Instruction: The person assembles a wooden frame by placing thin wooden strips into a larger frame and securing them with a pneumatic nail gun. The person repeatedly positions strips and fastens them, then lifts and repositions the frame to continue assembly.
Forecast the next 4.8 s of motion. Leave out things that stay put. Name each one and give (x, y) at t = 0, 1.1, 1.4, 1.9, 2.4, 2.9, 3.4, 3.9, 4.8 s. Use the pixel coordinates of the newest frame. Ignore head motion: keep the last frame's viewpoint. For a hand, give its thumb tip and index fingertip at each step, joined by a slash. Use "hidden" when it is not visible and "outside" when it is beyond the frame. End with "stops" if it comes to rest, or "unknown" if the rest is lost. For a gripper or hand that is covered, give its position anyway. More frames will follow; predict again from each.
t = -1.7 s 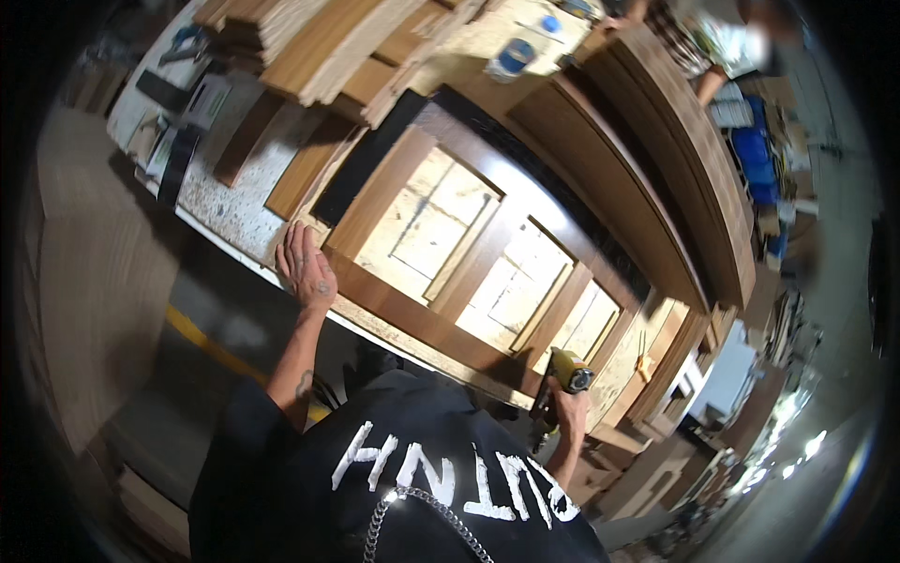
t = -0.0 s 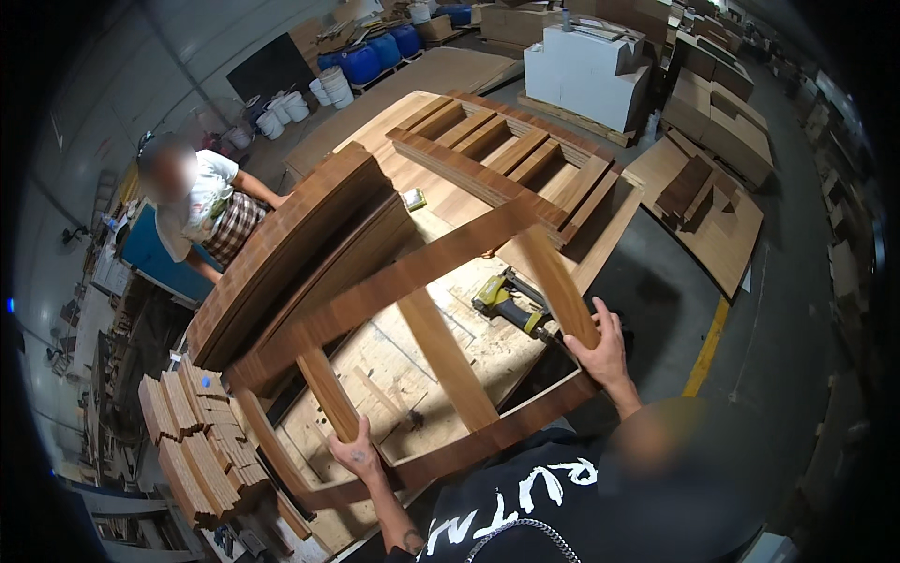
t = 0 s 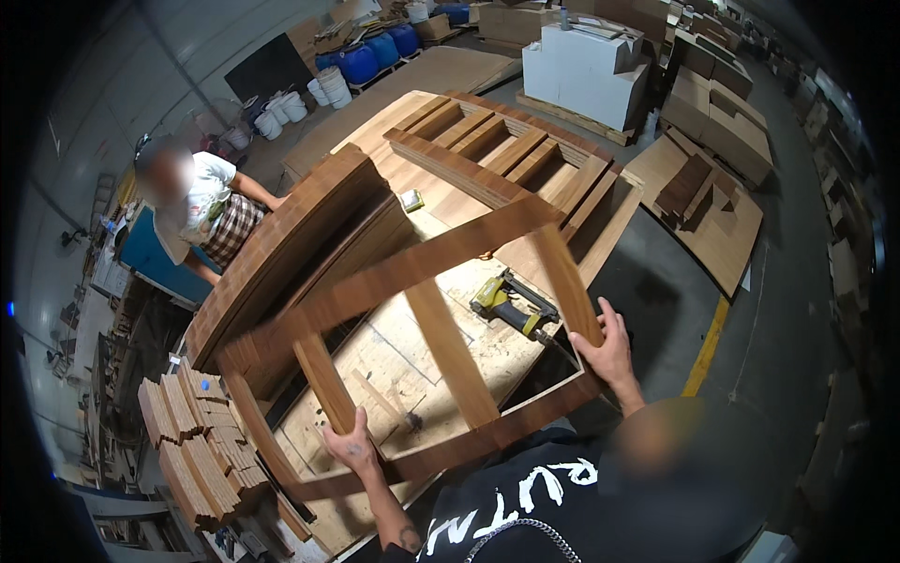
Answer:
assembled wooden frame: (422, 348) (506, 155) (504, 160) (507, 157) (508, 163) (510, 166) (511, 163) (513, 158) (504, 162)
left hand: (361, 407)/(340, 415) (464, 138)/(446, 131) (512, 196)/(476, 194) (515, 196)/(495, 213) (514, 199)/(498, 223) (514, 200)/(499, 227) (516, 193)/(515, 206) (506, 261)/(513, 277) (272, 443)/(296, 448)
right hand: (573, 339)/(600, 301) (593, 209)/(592, 213) (588, 157)/(602, 144) (587, 161)/(595, 157) (594, 163)/(604, 161) (596, 163)/(606, 155) (596, 169)/(606, 164) (546, 233)/(556, 218) (408, 327)/(411, 311)

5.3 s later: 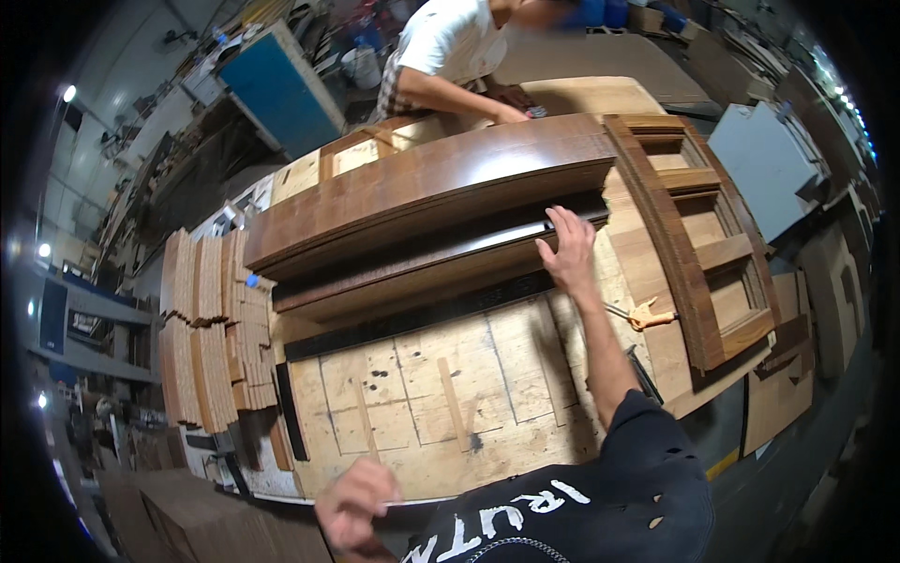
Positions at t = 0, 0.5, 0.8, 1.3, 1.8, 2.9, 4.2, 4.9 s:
long dark wooden rail: (436, 259) (429, 252) (414, 309) (412, 325) (414, 331) (412, 326) stops
short wooden slat: hidden hidden hidden hidden hidden hidden (223, 371) (278, 430)
left hand: (364, 529)/(383, 511) (395, 473)/(400, 463) (385, 482)/(392, 476) (387, 490)/(390, 485) (388, 491)/(394, 487) (358, 453)/(361, 449) (250, 406)/(217, 415) (314, 499)/(271, 475)
right hand: (543, 242)/(554, 213) (548, 242)/(545, 201) (538, 318)/(536, 279) (498, 332)/(497, 298) (496, 332)/(494, 299) (488, 331)/(496, 305) (407, 445)/(417, 428) (278, 436)/(282, 432)

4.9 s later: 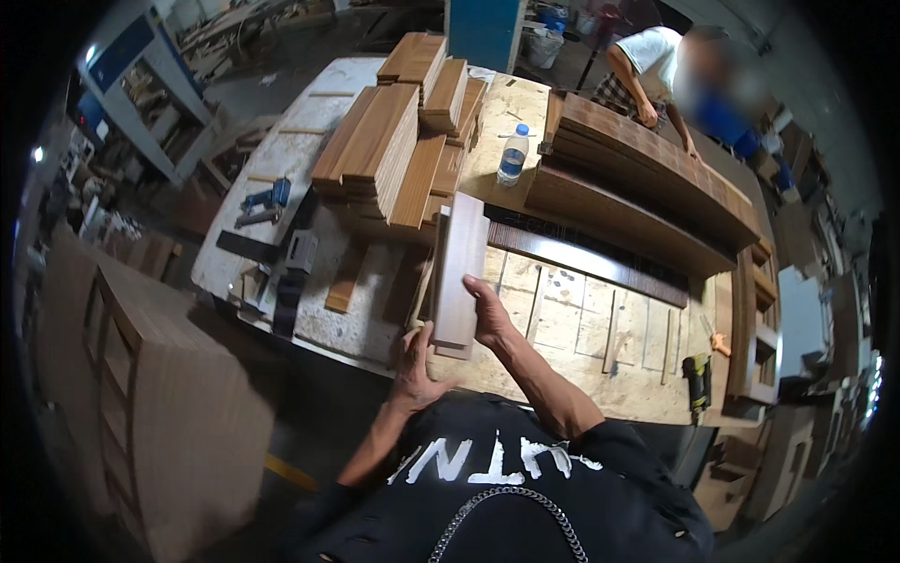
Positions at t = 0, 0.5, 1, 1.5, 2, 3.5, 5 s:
short wooden slat: (460, 272) (470, 312) (445, 309) (465, 280) (459, 279) (464, 287) (464, 287)
short wooden slat: hidden hidden (432, 325) (382, 352) (403, 344) (550, 320) (547, 309)
short wooden slat: hidden hidden hidden (364, 345) (387, 338) (511, 321) (621, 331)
short wooden slat: hidden hidden hidden (353, 345) (375, 337) (502, 315) (664, 343)
short wooden slat: hidden hidden hidden (342, 346) (365, 337) (496, 309) (553, 362)
left hand: (456, 371)/(418, 320) (455, 327)/(479, 325) (422, 339)/(439, 329) (361, 357)/(377, 346) (391, 341)/(402, 332) (520, 343)/(515, 339) (546, 367)/(537, 367)
right hand: (466, 278)/(448, 279) (465, 322)/(483, 316) (438, 351)/(480, 305) (448, 319)/(467, 293) (452, 323)/(461, 296) (535, 359)/(564, 333) (659, 347)/(666, 339)

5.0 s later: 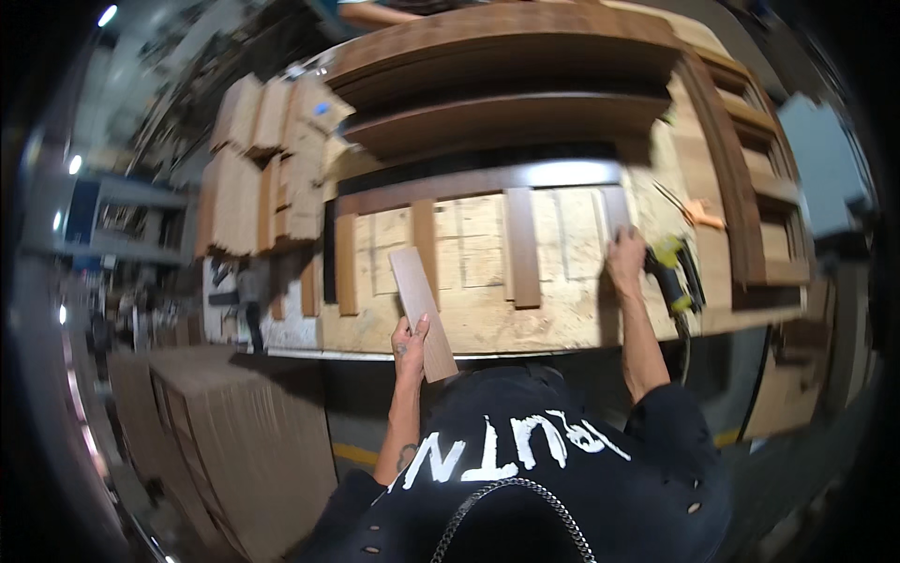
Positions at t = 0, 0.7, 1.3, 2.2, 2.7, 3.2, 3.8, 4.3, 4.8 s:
yellow pneumatic nail gun: (671, 269) (671, 269) (671, 269) (671, 269) (671, 269) (663, 257) (681, 170) (646, 178) (646, 177)
short wooden slat: (420, 310) (251, 213) (266, 199) hidden hidden hidden hidden hidden hidden
left hand: (425, 314)/(426, 314) (252, 217)/(240, 218) (440, 257)/(433, 243) (623, 226)/(596, 198) (633, 238)/(600, 202) (624, 223)/(602, 199) (630, 221)/(609, 198) stops
right hand: (612, 243)/(620, 230) (595, 264)/(609, 251) (639, 277)/(647, 268) (630, 209)/(623, 194) (630, 222)/(617, 199) (660, 285)/(676, 246) (683, 199)/(683, 201) (654, 197)/(655, 193) (654, 198)/(654, 194)

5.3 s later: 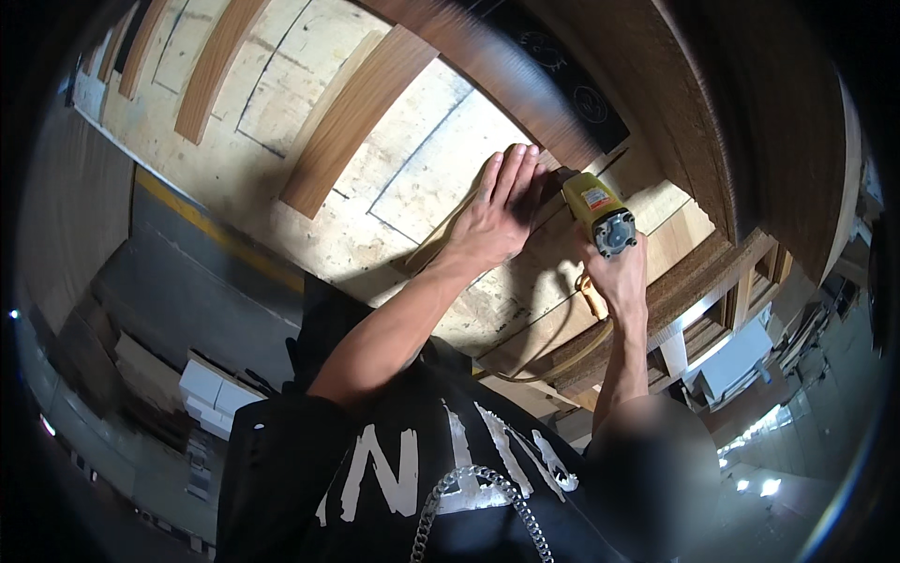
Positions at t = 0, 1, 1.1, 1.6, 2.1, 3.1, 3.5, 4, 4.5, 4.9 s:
yellow pneumatic nail gun: (598, 213) (587, 211) (588, 208) (495, 96) (480, 71) (440, 84) (439, 94) outside outside outside
short wooden slat: (217, 68) (217, 68) (217, 68) (217, 68) (217, 68) (217, 68) (230, 35) (242, 45) (243, 45) (239, 54)
short wooden slat: (354, 120) (354, 120) (360, 104) (353, 109) (350, 116) (347, 122) (331, 146) stops
short wooden slat: (492, 221) (459, 222) stops
left hand: (522, 205)/(536, 162) (495, 160)/(486, 98) (419, 100)/(379, 45) (402, 109)/(384, 59) (406, 109)/(392, 63) (407, 100)/(399, 44) (278, 34)/(247, 1) (292, 52)/(263, 12) stops
right hand: (580, 231)/(588, 225) (572, 218)/(580, 206) (573, 220)/(580, 210) (484, 134)/(508, 131) (472, 111)/(498, 101) (452, 113)/(474, 112) (443, 124)/(461, 108) (331, 19)/(355, 4) (312, 8)/outside outside

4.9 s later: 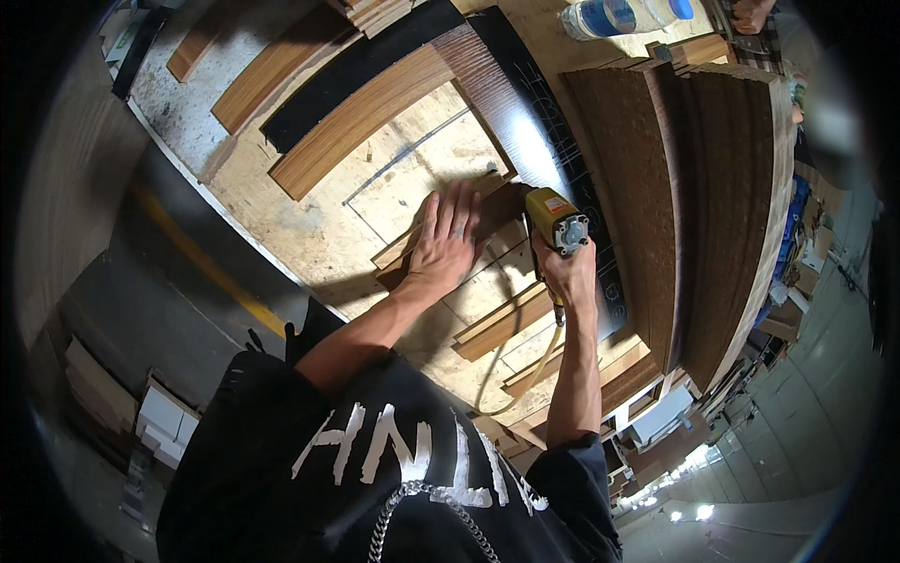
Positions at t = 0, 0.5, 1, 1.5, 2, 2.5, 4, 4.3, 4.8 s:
yellow pneumatic nail gun: (557, 222) (524, 236) (529, 240) (489, 134) (490, 122) (481, 100) (525, 260) (536, 242) (536, 239)
short wooden slat: (357, 118) (357, 118) (377, 103) (376, 113) (381, 124) (372, 125) (379, 107) (375, 110) (373, 113)
left hand: (478, 240)/(472, 191) (489, 227)/(474, 180) (382, 130)/(388, 82) (379, 154)/(381, 96) (376, 166)/(378, 106) (367, 155)/(381, 107) (410, 110)/(420, 62) stops
right hand: (536, 233)/(544, 222) (505, 246)/(513, 243) (512, 253)/(518, 243) (467, 154)/(478, 154) (465, 138)/(477, 134) (459, 115)/(474, 110) (503, 269)/(515, 264) (518, 243)/(527, 248) (517, 249)/(532, 238)

